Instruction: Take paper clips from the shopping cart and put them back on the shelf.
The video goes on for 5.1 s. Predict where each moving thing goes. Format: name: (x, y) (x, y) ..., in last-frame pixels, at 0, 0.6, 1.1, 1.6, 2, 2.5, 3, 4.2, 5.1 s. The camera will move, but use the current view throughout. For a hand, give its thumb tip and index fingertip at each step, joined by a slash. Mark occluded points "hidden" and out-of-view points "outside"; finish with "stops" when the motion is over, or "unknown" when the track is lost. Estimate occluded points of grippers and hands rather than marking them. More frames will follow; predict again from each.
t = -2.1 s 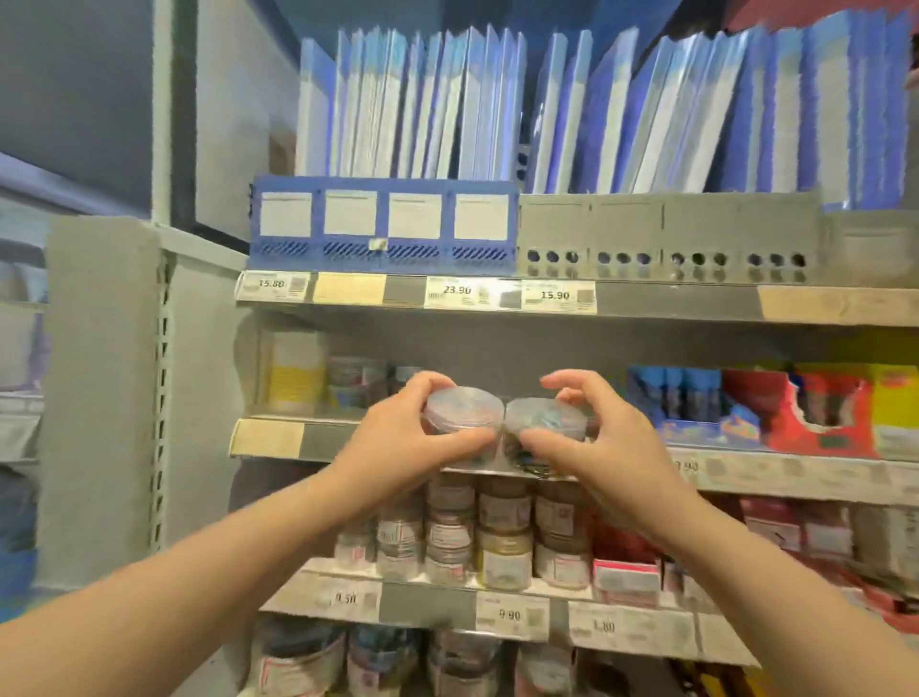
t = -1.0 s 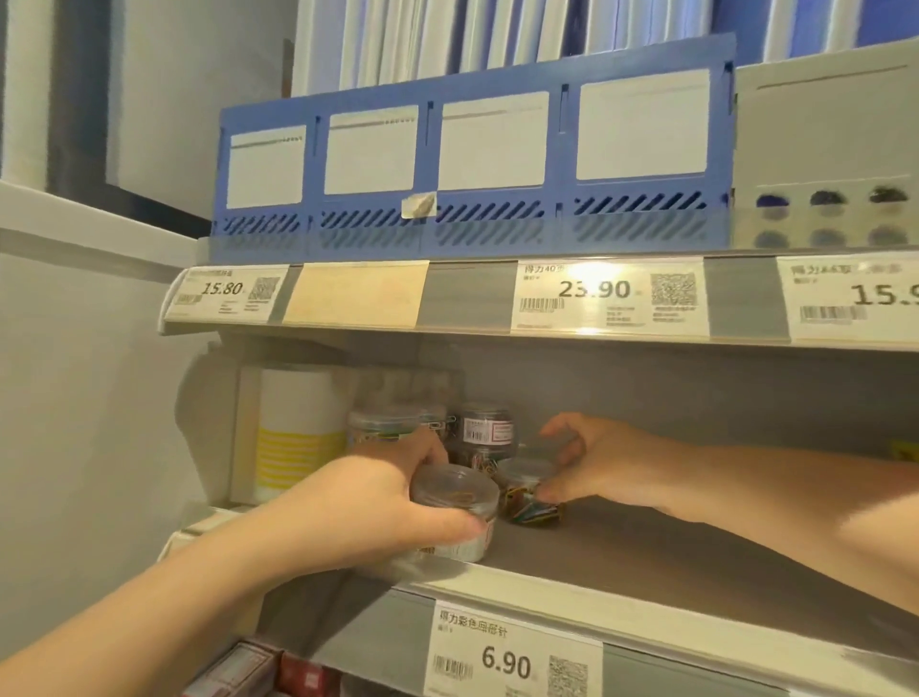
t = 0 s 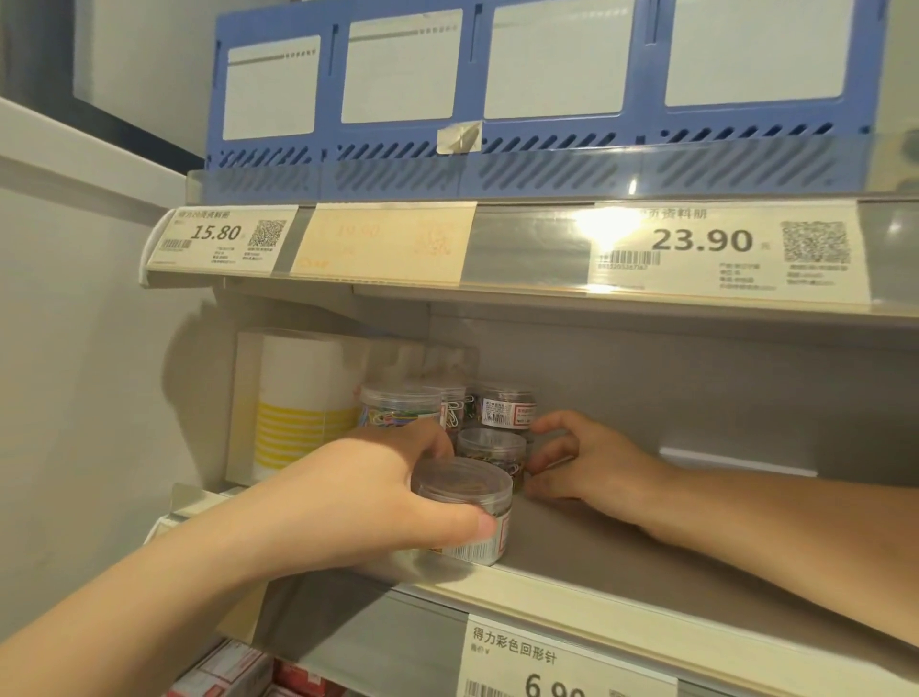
clear tub of colored paper clips: (464, 509) (464, 508) (470, 498) (522, 427) (519, 419) (495, 414) stops
left hand: (492, 535)/(456, 477) (501, 530)/(458, 477) (498, 515)/(476, 455) (504, 516)/(487, 393) (497, 504)/(492, 408) (488, 489)/(482, 413) stops
right hand: (515, 493)/(520, 432) (517, 495)/(520, 445) (488, 550)/(447, 476) (518, 468)/(511, 413) (503, 435)/(508, 409) (481, 428)/(508, 376) (489, 439)/(514, 383) (481, 446)/(519, 383) (475, 449)/(513, 391)

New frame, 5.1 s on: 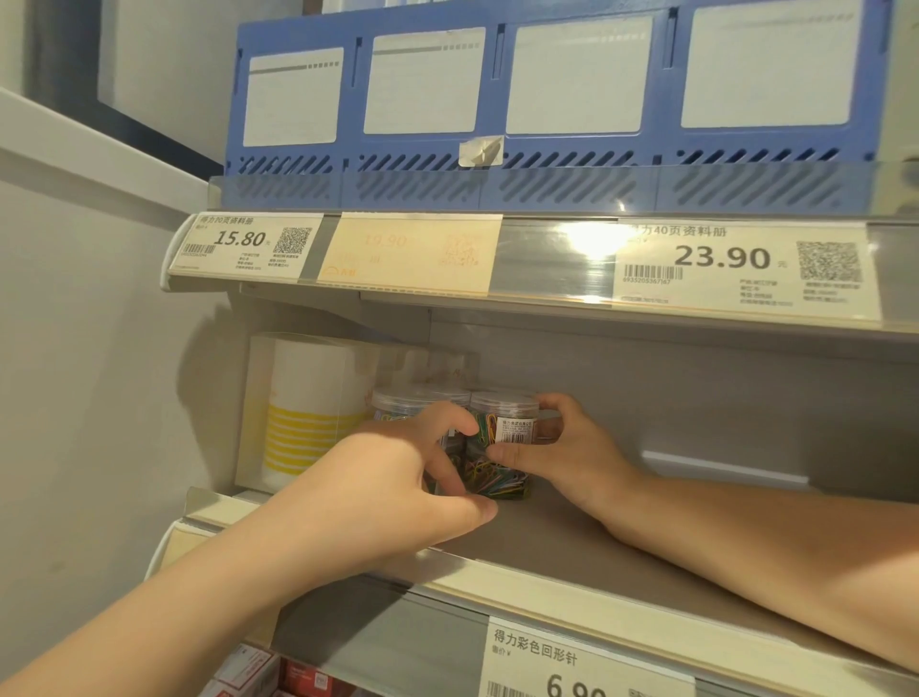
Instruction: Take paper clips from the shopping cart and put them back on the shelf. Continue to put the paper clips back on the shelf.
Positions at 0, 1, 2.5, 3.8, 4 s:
clear tub of colored paper clips: (503, 420) (542, 442) hidden hidden hidden
left hand: (499, 495)/(496, 420) (503, 476)/(503, 476) unknown
right hand: (482, 454)/(518, 397) (578, 479)/(598, 410) unknown

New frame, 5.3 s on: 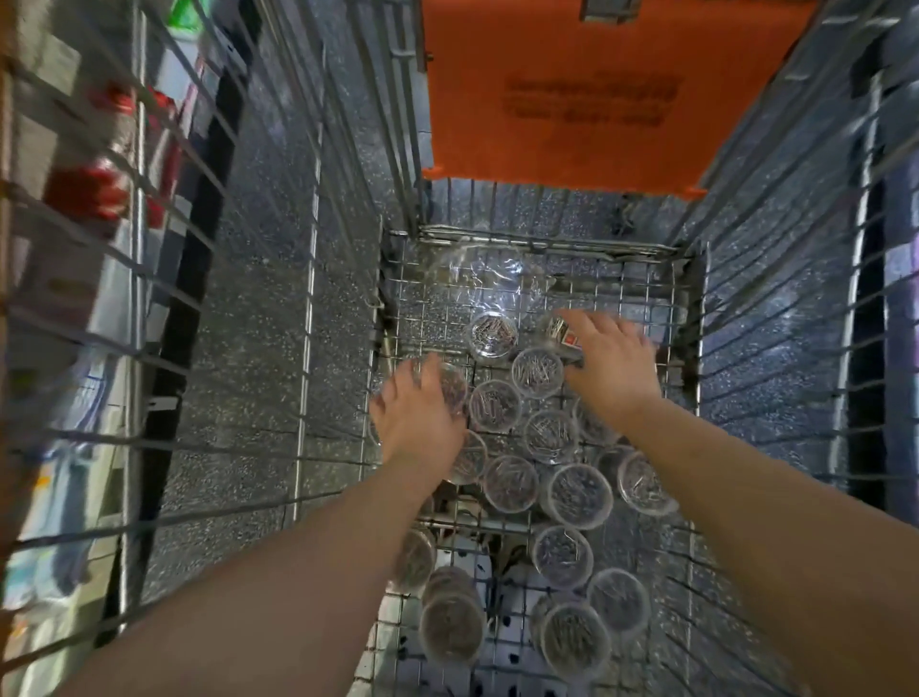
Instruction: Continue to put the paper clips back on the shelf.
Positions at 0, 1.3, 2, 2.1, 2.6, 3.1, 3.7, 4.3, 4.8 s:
clear tub of colored paper clips: (442, 389) (428, 526) (392, 524) (389, 521) (392, 529) (400, 534) (404, 562) hidden hidden
clear tub of silver paper clips: (452, 627) (452, 627) (452, 627) (448, 613) (462, 514) (465, 507) (465, 507) hidden hidden
clear tub of colored paper clips: (451, 586) (451, 586) (451, 586) (451, 586) (451, 586) (459, 586) (528, 529) hidden hidden
left hand: (459, 408)/(431, 347) (447, 543)/(417, 473) (412, 546)/(386, 478) (412, 543)/(385, 475) (412, 549)/(385, 481) (419, 555)/(391, 487) (451, 599)/(393, 463) unknown
right hand: (573, 364)/(564, 304) (488, 571)/(487, 497) (455, 687)/(423, 581) (433, 649)/(415, 568) (465, 552)/(448, 508) (453, 614)/(453, 551) (524, 639)/(531, 529) unknown

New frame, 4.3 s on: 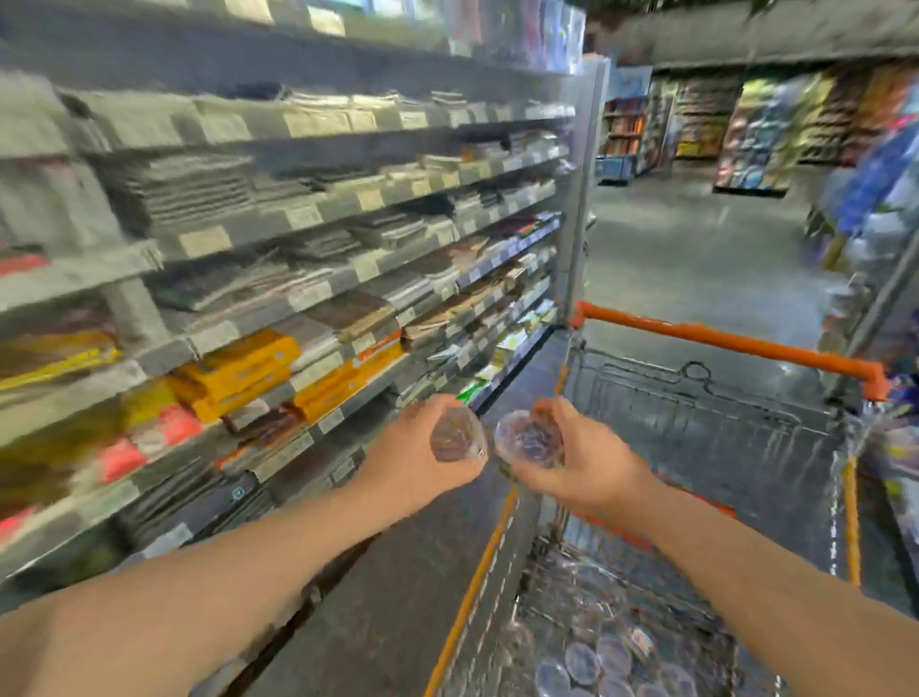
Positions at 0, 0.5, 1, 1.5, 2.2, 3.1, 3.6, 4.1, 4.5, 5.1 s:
clear tub of colored paper clips: (457, 435) outside hidden hidden hidden hidden hidden hidden hidden hidden
clear tub of colored paper clips: (527, 441) outside hidden hidden hidden hidden hidden hidden hidden hidden
left hand: (488, 459)/(469, 405) outside unknown
right hand: (507, 457)/(525, 421) outside unknown

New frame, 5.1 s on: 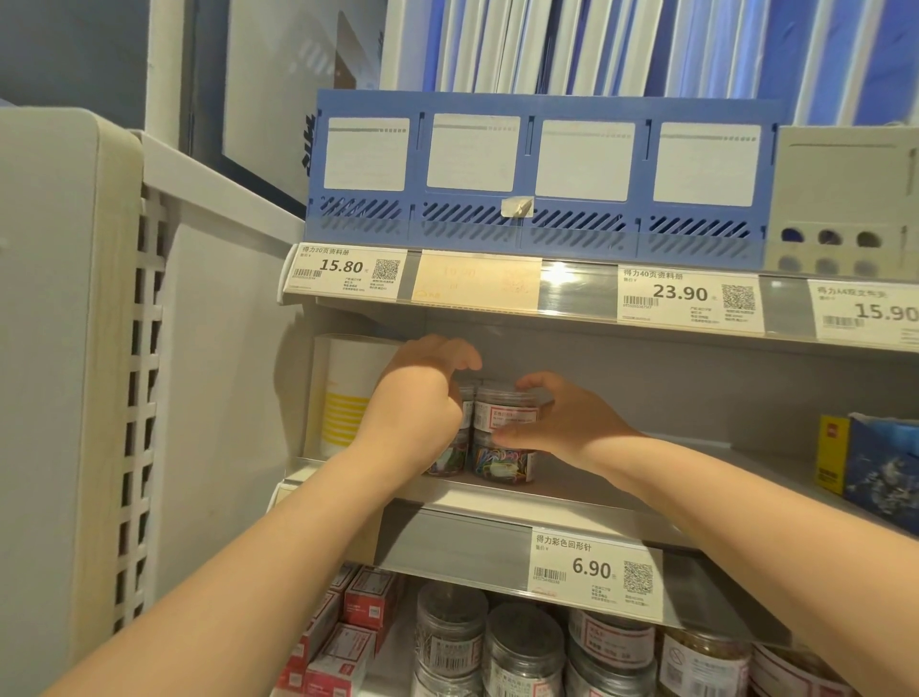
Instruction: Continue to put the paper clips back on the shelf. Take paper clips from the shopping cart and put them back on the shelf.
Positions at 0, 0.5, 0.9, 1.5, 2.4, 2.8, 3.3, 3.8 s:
left hand: (433, 380)/(469, 357) (444, 385)/(484, 358) (553, 420)/(574, 404) unknown
right hand: (489, 435)/(508, 382) (489, 436)/(525, 366) (583, 446)/(586, 413) unknown

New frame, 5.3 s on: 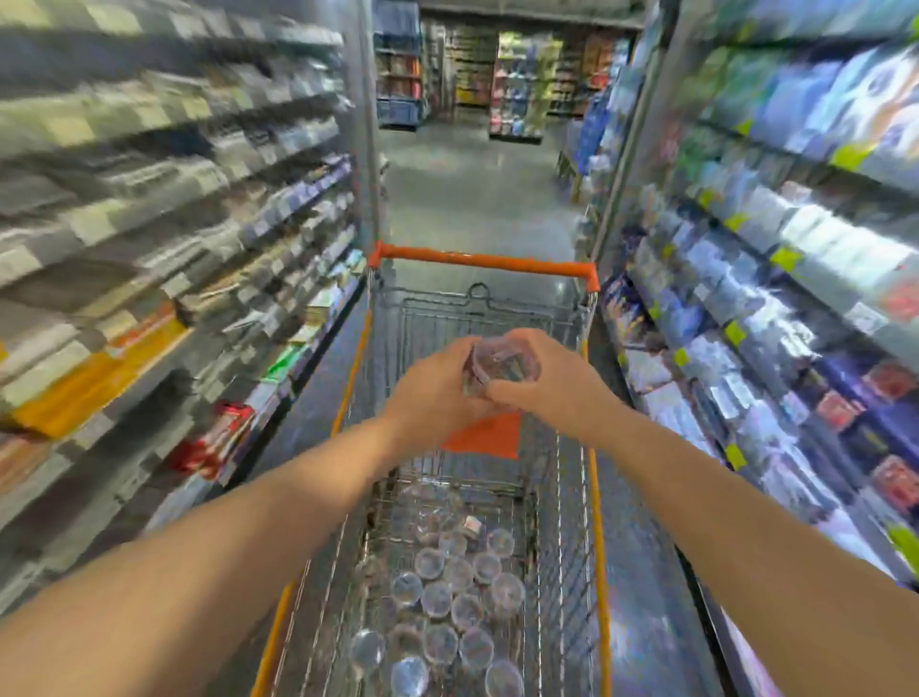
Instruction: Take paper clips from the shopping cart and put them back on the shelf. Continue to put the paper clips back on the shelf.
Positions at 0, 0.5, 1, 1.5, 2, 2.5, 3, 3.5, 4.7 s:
clear tub of colored paper clips: (501, 368) (402, 259) hidden hidden hidden hidden hidden hidden hidden
left hand: (518, 401)/(498, 356) (393, 313)/(358, 223) unknown
right hand: (476, 380)/(488, 352) (353, 253)/(368, 196) unknown

